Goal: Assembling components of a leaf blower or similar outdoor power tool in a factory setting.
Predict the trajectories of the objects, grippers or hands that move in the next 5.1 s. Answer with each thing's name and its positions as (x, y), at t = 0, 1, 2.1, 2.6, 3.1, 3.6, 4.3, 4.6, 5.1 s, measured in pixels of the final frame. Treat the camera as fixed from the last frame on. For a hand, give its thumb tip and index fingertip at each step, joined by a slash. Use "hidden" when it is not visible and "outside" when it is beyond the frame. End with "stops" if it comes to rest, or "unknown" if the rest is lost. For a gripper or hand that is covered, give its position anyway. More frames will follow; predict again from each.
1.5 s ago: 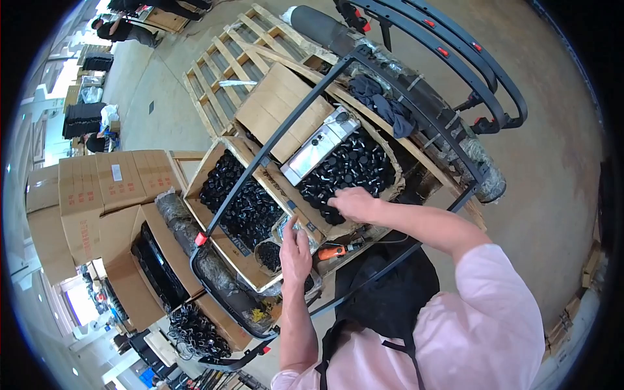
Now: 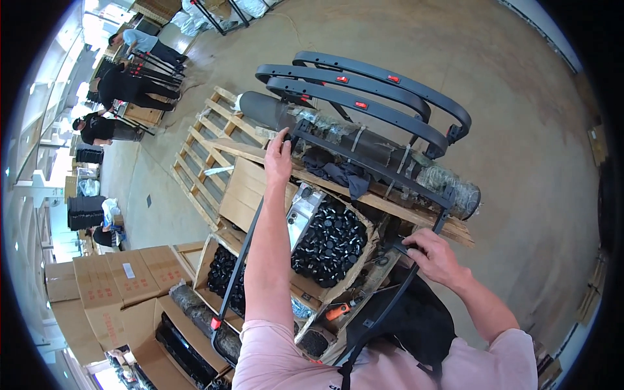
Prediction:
black round threaded knob: (290, 136) (290, 133) (291, 132) (292, 131) (294, 127) (297, 127) stops
black round threaded knob: (402, 248) (449, 216) (452, 213) (450, 205) (451, 214) (452, 203) (451, 209) stops
left hand: (288, 143)/(285, 131) (286, 140)/(288, 128) (291, 135)/(288, 127) (293, 135)/(290, 128) (293, 133)/(288, 126) (293, 134)/(288, 127) (298, 135)/(290, 133) (296, 135)/(290, 127) (290, 133)/(290, 122)
right hand: (412, 253)/(408, 243) (455, 225)/(449, 210) (450, 222)/(460, 211) (445, 211)/(455, 199) (451, 229)/(464, 214) (453, 214)/(461, 206) (450, 215)/(467, 210) (445, 214)/(467, 212) (446, 217)/(461, 209)

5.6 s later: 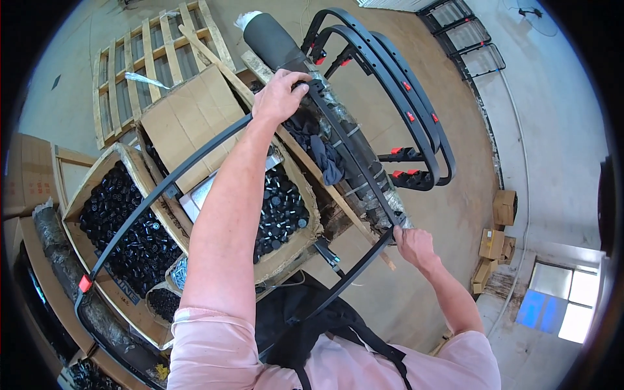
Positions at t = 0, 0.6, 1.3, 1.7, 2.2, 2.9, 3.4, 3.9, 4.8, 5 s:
left hand: (306, 88)/(305, 80) (305, 89)/(305, 81) (299, 84)/(298, 75) (303, 87)/(304, 71) (253, 72)/(228, 56) (311, 90)/(286, 81) (300, 96)/(297, 79) (248, 156)/(241, 148) outside outside
right hand: (393, 239)/(405, 238) (393, 234)/(404, 240) (390, 238)/(404, 238) (394, 230)/(403, 240) (391, 228)/(400, 243) (390, 230)/(397, 241) (387, 242)/(403, 241) (391, 244)/(400, 231) (394, 209)/(395, 197) (394, 201)/(400, 199)

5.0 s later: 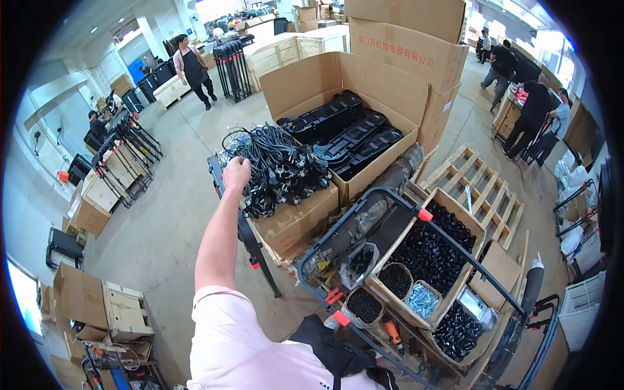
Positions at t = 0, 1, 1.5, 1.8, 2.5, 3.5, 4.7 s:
black power cord with colored wire ends: hidden (260, 143) (243, 132) (234, 116) (229, 74) (420, 307) (356, 349)
left hand: (247, 159)/(244, 160) (274, 146)/(272, 151) (245, 138)/(246, 138) (238, 122)/(241, 122) (224, 67)/(235, 72) (410, 312)/(405, 328) (341, 322)/(335, 296)
right hand: outside outside (471, 389)/outside (456, 370)/(464, 372) (435, 375)/(441, 375) (478, 264)/(471, 267) (368, 355)/(358, 373)

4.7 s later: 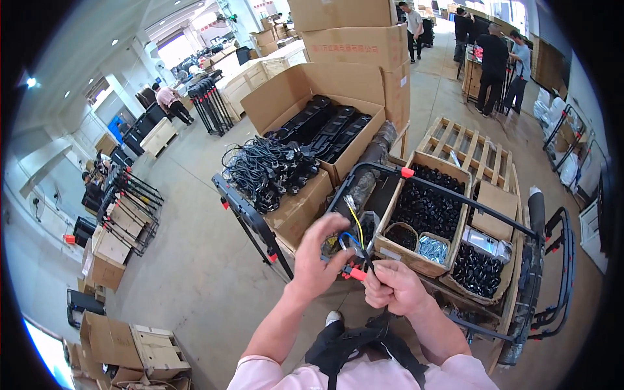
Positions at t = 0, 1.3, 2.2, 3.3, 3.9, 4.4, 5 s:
black power cord with colored wire ends: (369, 263) (327, 301) (325, 289) (330, 281) (322, 277) (321, 280) (328, 264)
left hand: (350, 248)/(336, 219) (329, 284)/(333, 289) (330, 271)/(333, 277) (322, 301)/(325, 302) (312, 290)/(315, 295) (309, 293)/(314, 291) (318, 275)/(324, 278)
right hand: (380, 266)/(379, 289) (331, 310)/(331, 314) (328, 296)/(329, 301) (327, 279)/(323, 282) (345, 255)/(352, 265) (347, 244)/(344, 250) (360, 216)/(354, 223)

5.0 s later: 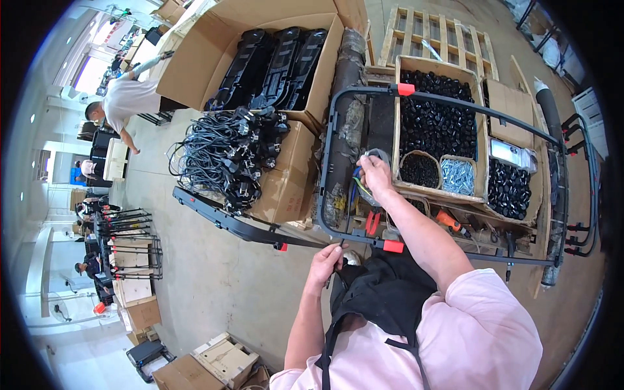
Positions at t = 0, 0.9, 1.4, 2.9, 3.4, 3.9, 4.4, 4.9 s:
black power cord with colored wire ends: (345, 232) (347, 221) (349, 220) (351, 218) (355, 219) (357, 226) (355, 230) (342, 238)
small black cord clip: hidden hidden hidden hidden (381, 201) (363, 246) (353, 242) hidden
left hand: (339, 250)/(346, 248) (347, 239)/(352, 242) (348, 239)/(354, 243) (353, 237)/(358, 240) (352, 236)/(355, 240) (350, 236)/(353, 238) (350, 237)/(353, 242) (347, 246)/(350, 250)
right hand: (359, 159)/(355, 169) (337, 196)/(341, 194) (379, 169)/(378, 169) (378, 167)/(377, 163) (385, 204)/(386, 197) (368, 247)/(366, 245) (356, 238)/(352, 239) (341, 246)/(339, 240)

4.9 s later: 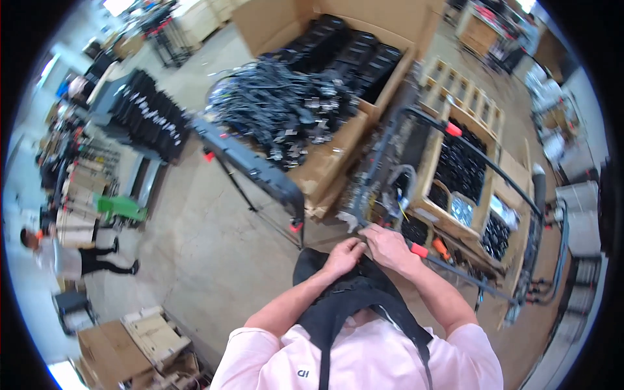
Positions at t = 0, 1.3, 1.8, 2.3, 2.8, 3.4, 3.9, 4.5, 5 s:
red-handled pliers: hidden hidden hidden hidden (383, 230) (373, 270) (366, 263) (369, 261) (371, 263)
left hand: (364, 244)/(364, 250) (359, 242)/(362, 246) (358, 242)/(360, 244) (359, 247)/(361, 248) (356, 251)/(354, 256) (362, 249)/(366, 254) (362, 243)/(364, 249) (361, 240)/(364, 242) (364, 229)/(365, 236)
right hand: (369, 241)/(365, 235) (366, 241)/(363, 236) (365, 241)/(364, 236) (366, 246)/(367, 241) (367, 244)/(384, 234) (367, 280)/(371, 276) (366, 278)/(378, 259) (369, 279)/(382, 252) (364, 282)/(382, 253)

